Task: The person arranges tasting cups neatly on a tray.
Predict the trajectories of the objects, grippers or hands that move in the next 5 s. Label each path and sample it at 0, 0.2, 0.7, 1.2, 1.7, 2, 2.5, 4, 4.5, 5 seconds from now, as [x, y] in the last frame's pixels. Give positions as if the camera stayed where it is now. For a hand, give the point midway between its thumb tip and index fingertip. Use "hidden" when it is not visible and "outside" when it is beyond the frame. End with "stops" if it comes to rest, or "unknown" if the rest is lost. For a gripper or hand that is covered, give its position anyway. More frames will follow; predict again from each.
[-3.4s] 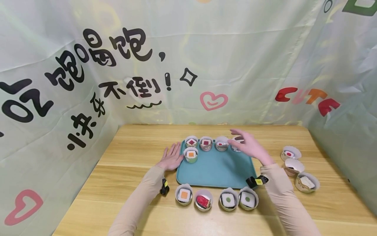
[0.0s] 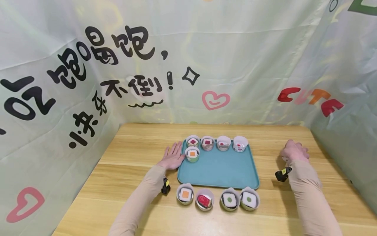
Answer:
white paper cup with red-dot sushi: hidden hidden [287, 151] [286, 147] [283, 145] [280, 143] [273, 138] [236, 143] [224, 147] [217, 149]
right hand: [290, 155] [289, 155] [288, 151] [286, 144] [285, 142] [283, 140] [274, 137] [236, 145] [225, 149] [218, 152]

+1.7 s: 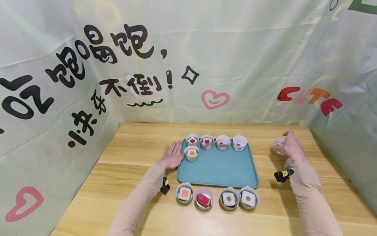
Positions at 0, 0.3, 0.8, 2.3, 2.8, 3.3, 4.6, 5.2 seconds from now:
white paper cup with red-dot sushi: [283, 144] [279, 142] [273, 138] [235, 143] [224, 146] [216, 148] [210, 154] [209, 156]
right hand: [284, 141] [282, 139] [273, 136] [236, 144] [225, 148] [218, 151] [211, 156] [209, 155]

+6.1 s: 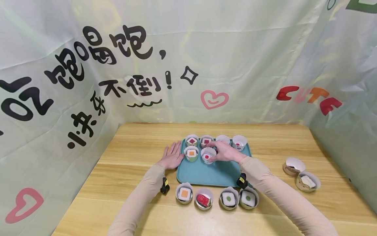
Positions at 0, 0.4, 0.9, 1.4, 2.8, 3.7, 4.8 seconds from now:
right hand: [210, 154] [209, 154] [209, 153] [209, 153] [209, 153] [216, 155] [237, 147]

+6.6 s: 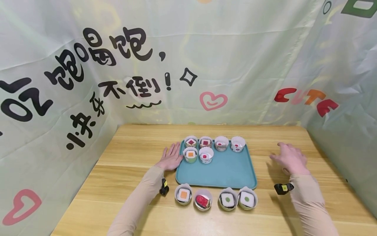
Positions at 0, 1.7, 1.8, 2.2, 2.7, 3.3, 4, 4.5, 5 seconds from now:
paper cup with black sushi piece: hidden [289, 167] [289, 167] [289, 166] [289, 165] [286, 159] [282, 153] [275, 151] [264, 151]
right hand: [279, 151] [286, 166] unknown

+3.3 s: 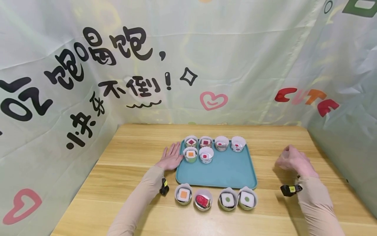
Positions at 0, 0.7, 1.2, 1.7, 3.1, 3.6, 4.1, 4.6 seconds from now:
paper cup with black sushi piece: [287, 159] [282, 153] [275, 151] [265, 151] [243, 156] [238, 156] [234, 156] [231, 157]
right hand: [288, 158] [283, 152] [274, 150] [265, 151] [242, 157] [238, 158] [234, 159] [232, 159]

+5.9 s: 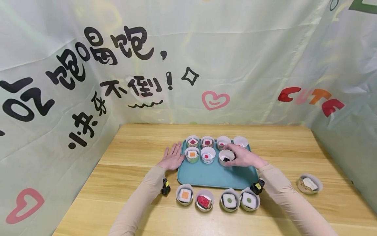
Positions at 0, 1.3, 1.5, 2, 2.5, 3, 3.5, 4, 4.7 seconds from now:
right hand: [227, 157] [227, 155] [227, 155] [227, 155] [227, 155] [228, 156] [232, 155] [238, 155] [250, 157]

